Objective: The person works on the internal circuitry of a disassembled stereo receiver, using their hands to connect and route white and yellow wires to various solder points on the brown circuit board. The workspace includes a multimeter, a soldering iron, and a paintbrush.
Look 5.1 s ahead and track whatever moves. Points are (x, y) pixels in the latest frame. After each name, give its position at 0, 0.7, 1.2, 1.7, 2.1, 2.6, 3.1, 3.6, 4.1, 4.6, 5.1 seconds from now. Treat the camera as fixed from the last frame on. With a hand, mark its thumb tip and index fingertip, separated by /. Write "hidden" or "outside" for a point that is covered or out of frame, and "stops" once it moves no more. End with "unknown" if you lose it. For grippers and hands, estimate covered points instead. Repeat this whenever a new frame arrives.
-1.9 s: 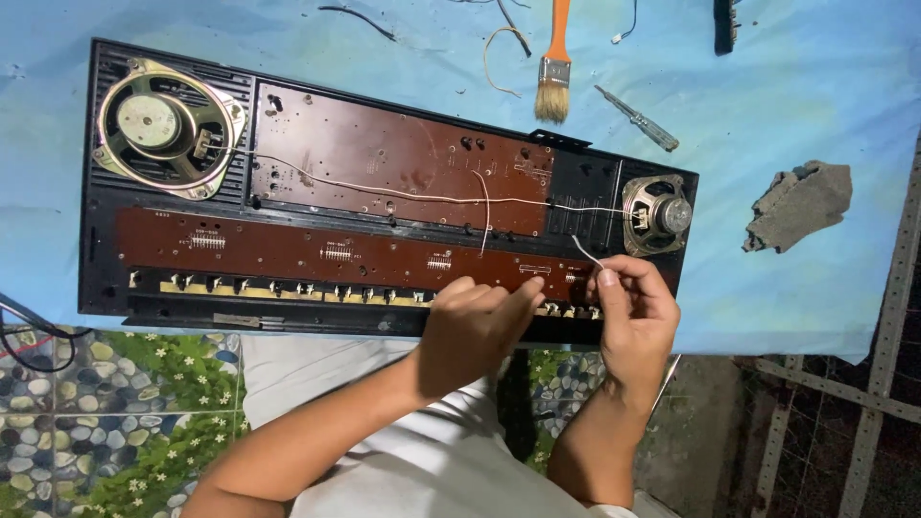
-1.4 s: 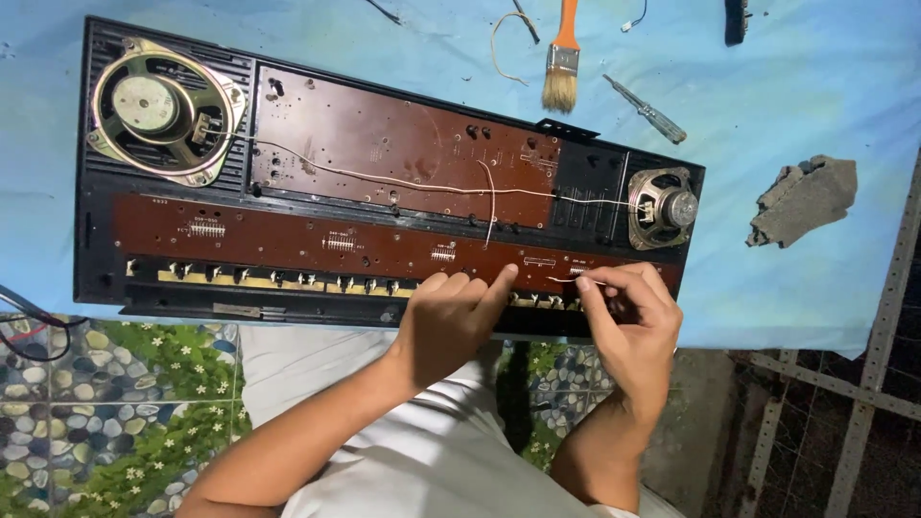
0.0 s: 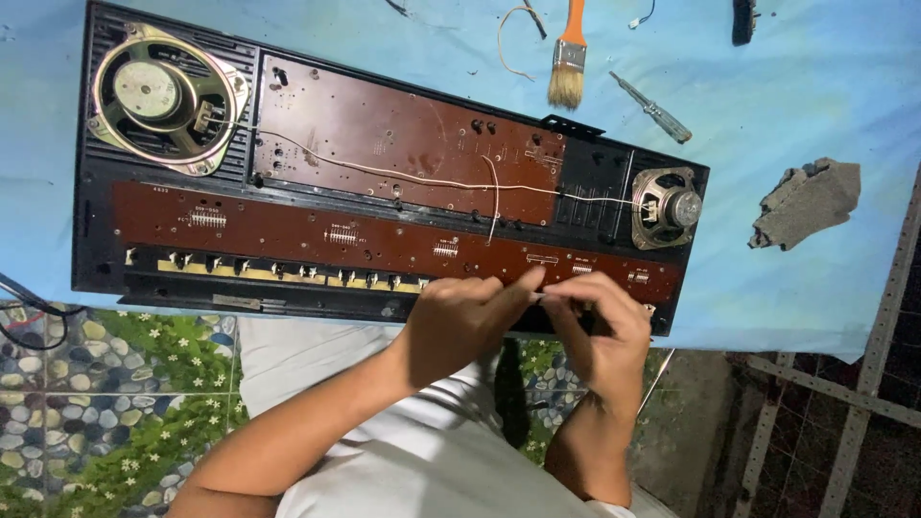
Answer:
short white wire: (541, 295) (567, 268) (585, 248) (577, 239) (573, 238) stops
left hand: (516, 290)/(535, 270) (537, 281)/(558, 262) (534, 235)/(570, 209) (526, 223)/(560, 194) (530, 224)/(558, 195) (514, 229)/(538, 199) (507, 226)/(531, 198) (509, 227)/(531, 198) (508, 224)/(535, 196) (513, 235)/(534, 208) (514, 241)/(539, 212)
right hand: (544, 298)/(545, 294) (549, 294)/(550, 293) (588, 259)/(587, 261) (568, 260)/(573, 259) (558, 261)/(561, 258) (563, 255)/(563, 258) (561, 255)/(561, 261) (561, 248)/(561, 254) stops

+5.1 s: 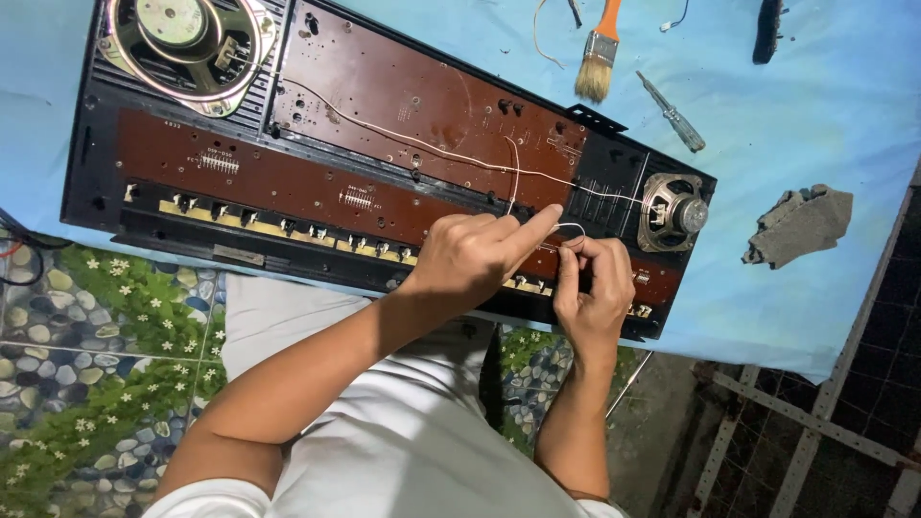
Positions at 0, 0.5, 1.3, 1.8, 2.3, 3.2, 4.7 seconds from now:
short white wire: (583, 232) (588, 239) (588, 237) (597, 207) (595, 184) (578, 196) (573, 193)
left hand: (530, 230)/(560, 204) (532, 232)/(561, 209) (530, 229)/(563, 201) (529, 251)/(572, 225) (530, 271)/(564, 241) stops
right hand: (567, 243)/(567, 243) (562, 249)/(569, 248) (575, 242)/(601, 209) (602, 210)/(605, 213) (600, 188)/(602, 191) (588, 160)/(589, 165) (578, 164)/(580, 168)

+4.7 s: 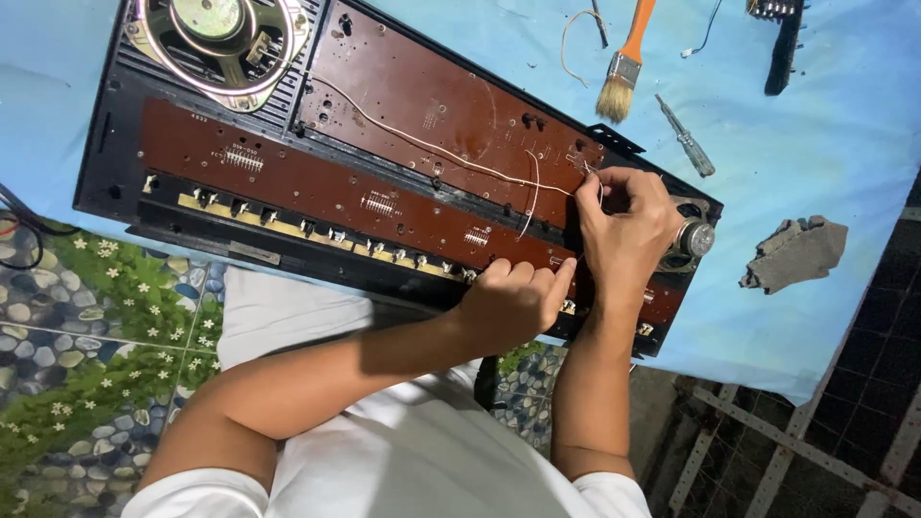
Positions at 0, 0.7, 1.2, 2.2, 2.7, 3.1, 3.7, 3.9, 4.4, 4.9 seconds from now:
short white wire: (589, 209) (584, 230) (590, 228) (601, 223) stops
short yellow wire: (564, 35) (564, 35) (564, 35) (564, 35) (564, 35) (564, 35) (564, 35) (585, 32) (455, 210) (434, 253)
left hand: (539, 277)/(575, 258) (543, 276)/(577, 258) (543, 278)/(579, 258) (500, 349)/(537, 337) (446, 340)/(440, 342) (423, 310)/(440, 306) (395, 300)/(411, 291) (381, 297)/(394, 287) (418, 293)/(427, 246) (418, 276)/(437, 274)
right hand: (595, 180)/(597, 185) (593, 167)/(592, 173) (587, 178)/(588, 169) (605, 273)/(608, 254) (573, 289)/(586, 264) (645, 255)/(665, 234) (574, 75)/(583, 55) (584, 71)/(585, 67) (473, 270)/(472, 265) (457, 292)/(454, 293)

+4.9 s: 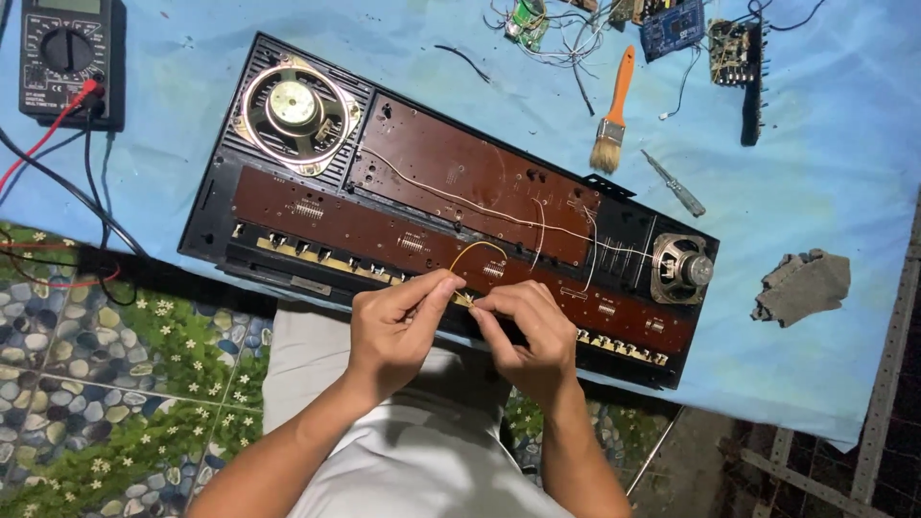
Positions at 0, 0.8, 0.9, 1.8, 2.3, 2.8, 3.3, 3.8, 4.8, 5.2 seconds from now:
short yellow wire: (462, 253) (459, 272) (488, 289) (540, 285) (553, 269) (547, 274) (532, 281) (528, 283) (523, 279) (518, 284)
left hand: (449, 281)/(463, 280) (446, 287)/(451, 295) (460, 305)/(455, 318) (461, 331)/(483, 308) (460, 343)/(486, 326) (449, 333)/(462, 306) (461, 317)/(470, 292) (462, 300)/(471, 279) stops
right hand: (479, 301)/(476, 302) (495, 318)/(489, 316) (504, 311)/(495, 307) (565, 277)/(553, 281) (576, 259)/(564, 261) (579, 267)/(568, 268) (561, 272)/(552, 279) (551, 274)/(543, 281) (546, 273)/(539, 278) (540, 277)/(535, 283)

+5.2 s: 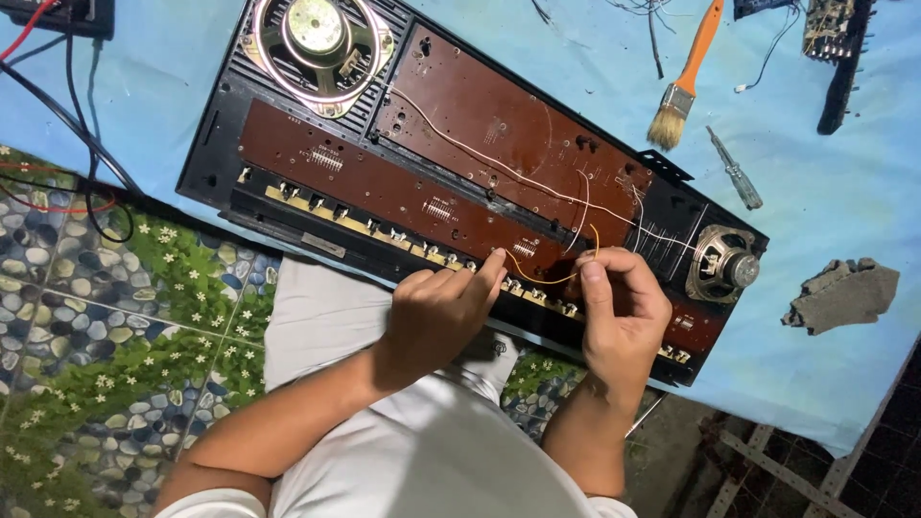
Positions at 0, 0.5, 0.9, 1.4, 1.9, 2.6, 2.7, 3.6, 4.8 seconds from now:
left hand: (492, 271)/(500, 249) (493, 273)/(498, 253) (491, 275)/(504, 254) (490, 277)/(503, 253) (491, 275)/(503, 252) (494, 266)/(524, 244) (489, 264)/(521, 243) (491, 277)/(526, 255) (490, 278)/(526, 255)

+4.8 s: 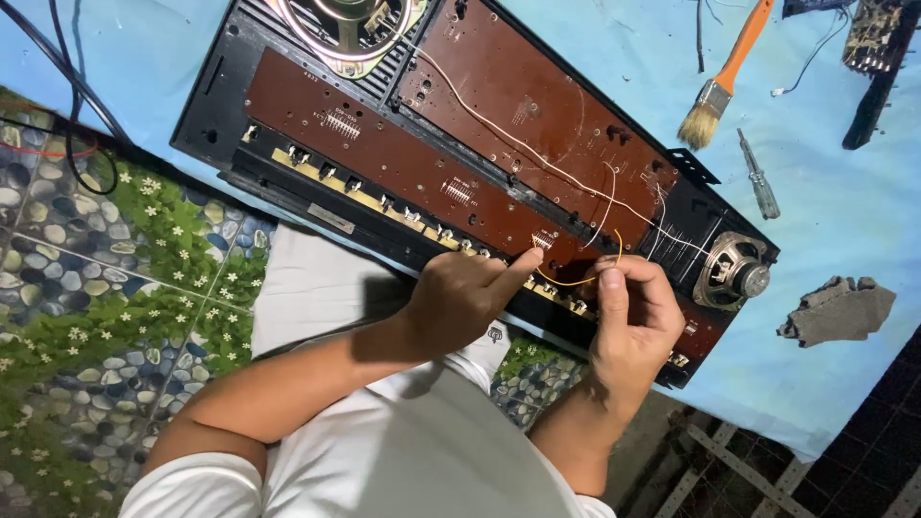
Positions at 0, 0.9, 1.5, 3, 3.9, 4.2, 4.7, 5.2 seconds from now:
short yellow wire: (589, 279) (592, 275) (592, 257) (566, 217) (576, 218) (573, 210) stops
left hand: (504, 267)/(545, 247) (504, 264)/(541, 243) (505, 254)/(536, 225) (506, 272)/(530, 229) (526, 262)/(535, 229) (524, 265)/(534, 230) stops
right hand: (609, 269)/(597, 273) (608, 268)/(599, 271) (611, 247)/(602, 249) (555, 195)/(557, 187) (584, 178)/(581, 183) (584, 169)/(579, 170) (581, 161)/(577, 161) (574, 162)/(571, 158)

